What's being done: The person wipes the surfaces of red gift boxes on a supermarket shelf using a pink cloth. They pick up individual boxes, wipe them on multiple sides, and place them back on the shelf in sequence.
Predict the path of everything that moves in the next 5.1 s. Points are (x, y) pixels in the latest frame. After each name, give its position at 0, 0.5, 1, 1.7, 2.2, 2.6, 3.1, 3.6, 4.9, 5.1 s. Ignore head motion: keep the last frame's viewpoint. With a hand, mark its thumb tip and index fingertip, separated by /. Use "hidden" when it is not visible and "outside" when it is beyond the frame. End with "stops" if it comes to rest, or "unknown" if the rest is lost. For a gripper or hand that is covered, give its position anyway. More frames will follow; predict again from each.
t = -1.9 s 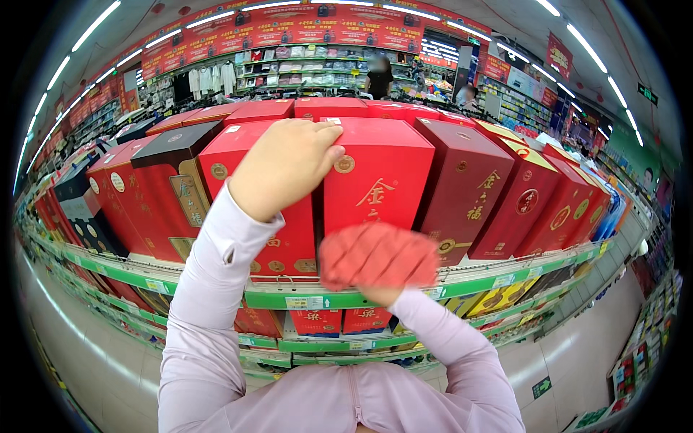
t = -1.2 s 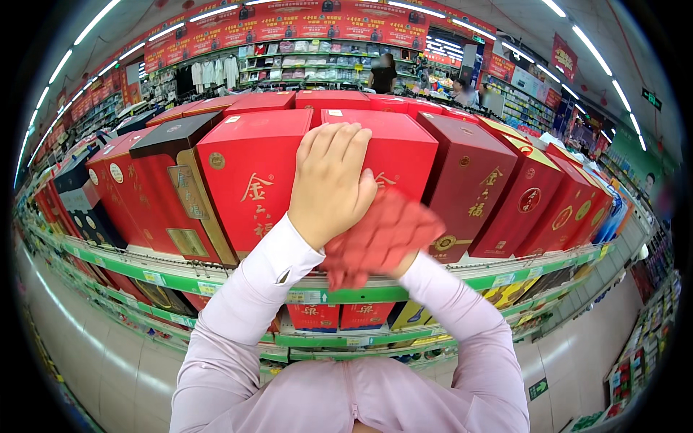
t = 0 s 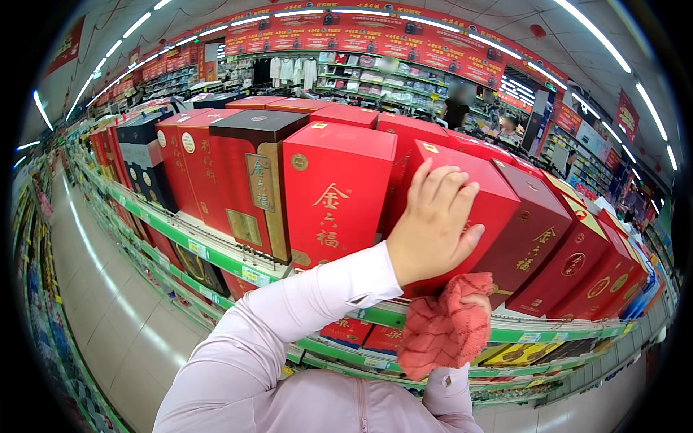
pink cloth: (444, 325) (428, 330) (407, 344) (372, 301) (365, 291) (356, 329) (352, 318) (351, 317) (326, 211) (352, 222)
red gift box with gold characters: (335, 197) (335, 197) (335, 197) (339, 203) (345, 182) (312, 222) (311, 254) (313, 255) (316, 272) (309, 266)
red gift box with gold characters: (460, 216) (444, 224) (427, 215) stops
left hand: (473, 225)/(470, 182) (447, 200)/(451, 173) (337, 172)/(344, 122) (249, 249)/(272, 179) (288, 268)/(287, 211) (268, 300)/(263, 242) (284, 287)/(282, 244) (271, 271)/(301, 246) (285, 266)/(308, 246) (284, 265)/(304, 240)
right hand: (448, 304)/(458, 300) (430, 311)/(443, 309) (409, 326)/(420, 321) (349, 290)/(407, 268) (337, 284)/(391, 259) (327, 324)/(375, 293) (348, 325)/(381, 285) (351, 319)/(385, 282) (310, 226)/(300, 182) (339, 232)/(339, 178)

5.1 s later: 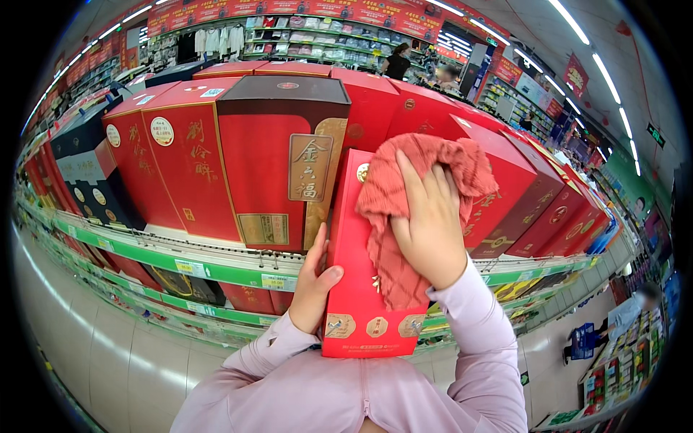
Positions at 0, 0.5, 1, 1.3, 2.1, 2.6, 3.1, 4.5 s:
pink cloth: (417, 206) (412, 245) (400, 331) (407, 262) (408, 334) (389, 354) (435, 247) (431, 257)
red gift box with gold characters: (374, 260) (379, 259) (390, 262) (391, 269) (394, 276) (383, 265) (343, 196) (414, 180)
left hand: (338, 265)/(329, 228) (328, 266)/(329, 234) (337, 274)/(326, 234) (342, 276)/(329, 233) (351, 308)/(322, 244) (321, 368)/(310, 289) (299, 259)/(297, 234) (365, 234)/(339, 190)
right hand: (396, 217)/(399, 160) (402, 270)/(398, 224) (386, 354)/(411, 308) (394, 278)/(419, 225) (385, 337)/(393, 311) (374, 328)/(376, 300) (412, 247)/(418, 225) (421, 245)/(438, 228)

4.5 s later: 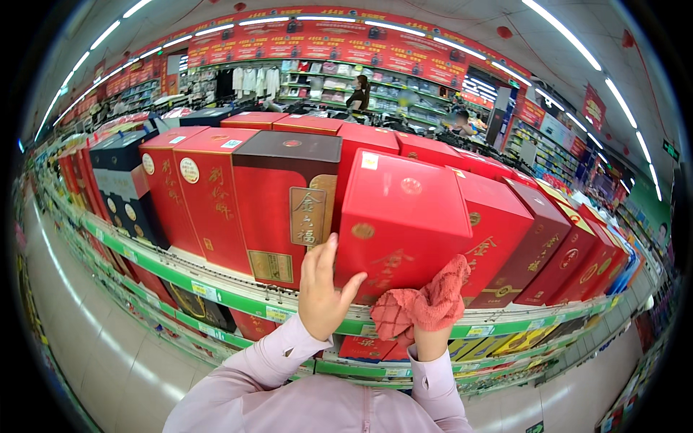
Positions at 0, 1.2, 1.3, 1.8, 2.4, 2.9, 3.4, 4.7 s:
pink cloth: (424, 303) (364, 317) (336, 305) (322, 294) (321, 294) (334, 319) (328, 317) (288, 385)
red gift box with gold characters: (401, 229) (386, 261) stops
red and gold gift box with brown top: (284, 208) (284, 208) (284, 208) (292, 202) (291, 199) (279, 200) (278, 206) (183, 323)
left hand: (360, 278)/(337, 237) (253, 272)/(231, 243) (263, 274)/(246, 245) (280, 273)/(256, 240) (277, 273)/(261, 231) (263, 289)/(247, 243) (271, 305)/(251, 245) (233, 386)/(188, 326)
right hand: (415, 292)/(433, 276) (364, 317)/(371, 292) (329, 313)/(345, 274) (315, 286)/(339, 262) (317, 280)/(352, 261) (318, 321)/(341, 305) (315, 316)/(337, 302) (274, 352)/(283, 336)

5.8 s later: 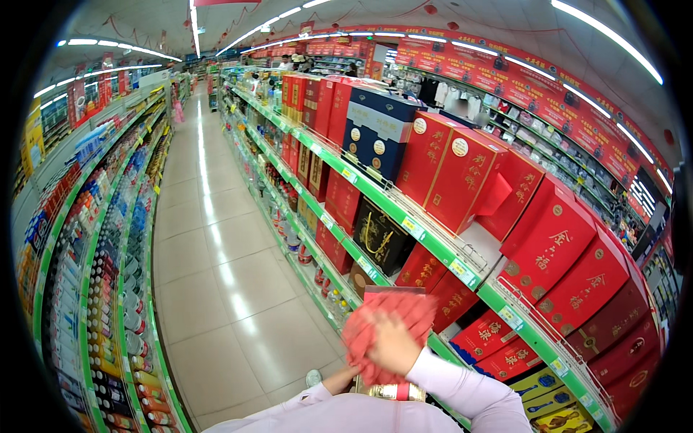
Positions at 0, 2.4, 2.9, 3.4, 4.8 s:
pink cloth: (387, 328) (439, 294) (468, 325) (464, 311) (427, 382)
right hand: (374, 349)/(368, 328) (442, 291)/(433, 287) (474, 309)/(466, 302) (457, 310)/(450, 306) (421, 383)/(419, 369)

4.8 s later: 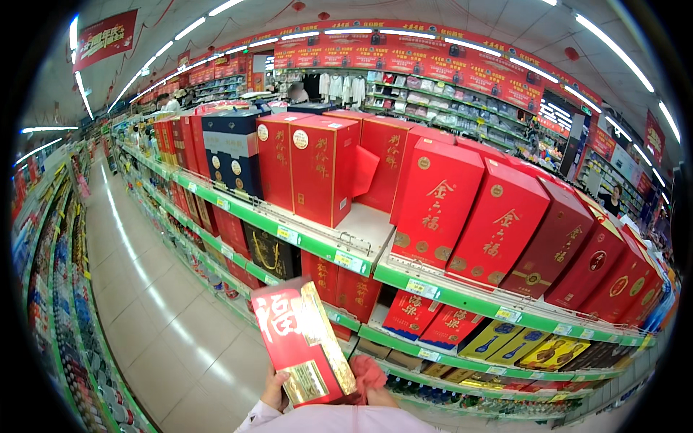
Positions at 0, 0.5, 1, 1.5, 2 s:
pink cloth: (366, 377) (345, 353) (365, 258) (369, 273) (434, 312)
red and gold gift box with brown top: (303, 344) (288, 260) (325, 142) (405, 214) (400, 188)
left hand: (286, 374)/(287, 355) (274, 316)/(274, 287) (319, 219)/(321, 203) (360, 230)/(367, 197) (367, 209)/(364, 187)
right hand: (358, 380)/(353, 367) (352, 325)/(349, 317) (381, 232)/(370, 225) (390, 240)/(378, 235) (442, 309)/(452, 307)

